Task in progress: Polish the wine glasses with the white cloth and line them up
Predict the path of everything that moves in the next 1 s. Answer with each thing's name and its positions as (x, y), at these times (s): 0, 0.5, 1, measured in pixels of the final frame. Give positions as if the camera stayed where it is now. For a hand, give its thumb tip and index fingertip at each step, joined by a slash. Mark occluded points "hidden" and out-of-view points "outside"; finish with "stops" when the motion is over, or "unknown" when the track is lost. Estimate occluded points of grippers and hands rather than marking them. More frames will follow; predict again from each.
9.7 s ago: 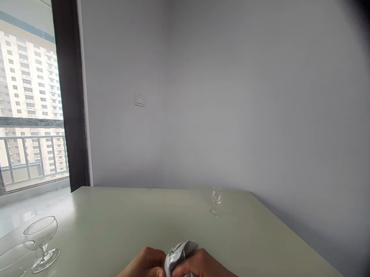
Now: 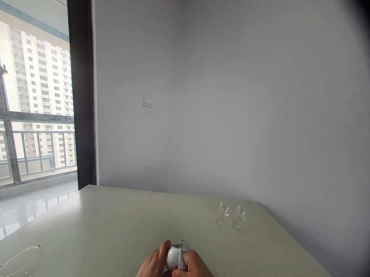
clear wine glass: (173, 254) (174, 248) (174, 246)
left hand: (162, 266)/(170, 243) (162, 257)/(171, 241) (166, 253)/(170, 239)

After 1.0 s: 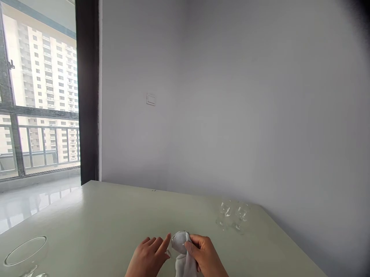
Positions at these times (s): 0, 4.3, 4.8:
white cloth: (183, 253) hidden (179, 235)

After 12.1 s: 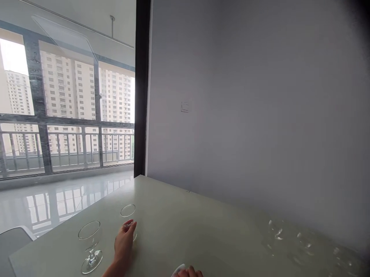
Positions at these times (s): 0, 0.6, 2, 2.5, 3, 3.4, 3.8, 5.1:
white cloth: hidden (213, 244) (221, 231) (231, 225) (229, 241) (231, 238) hidden (247, 256)
clear wine glass: (129, 221) (195, 207) hidden (223, 222) (210, 211) (216, 224) (218, 230) (226, 239)
left hand: (136, 220)/(134, 222) (197, 211)/(197, 209) unknown

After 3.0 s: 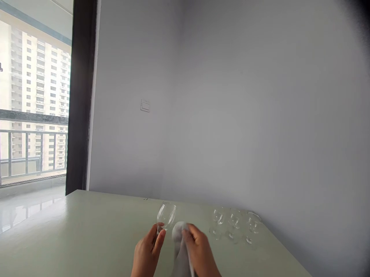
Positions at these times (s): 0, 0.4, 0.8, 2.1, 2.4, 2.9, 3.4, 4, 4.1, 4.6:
white cloth: (181, 249) (183, 245) hidden (195, 261) (193, 245) (176, 251) (174, 254) (175, 251) (172, 254) (174, 259)
clear wine glass: (165, 220) (171, 233) (172, 238) (178, 248) (163, 228) (152, 220) (154, 218) (165, 232) (166, 236) (171, 239)
left hand: (163, 230)/(165, 231) (171, 243)/(167, 232) (168, 245)/(167, 232) (179, 266)/(175, 264) (172, 239)/(168, 232) (164, 229)/(158, 225) (157, 229)/(155, 224) (166, 244)/(163, 225) (164, 248)/(163, 227) (162, 249)/(168, 229)
right hand: (183, 229)/(183, 241) (185, 227)/(182, 228) unknown

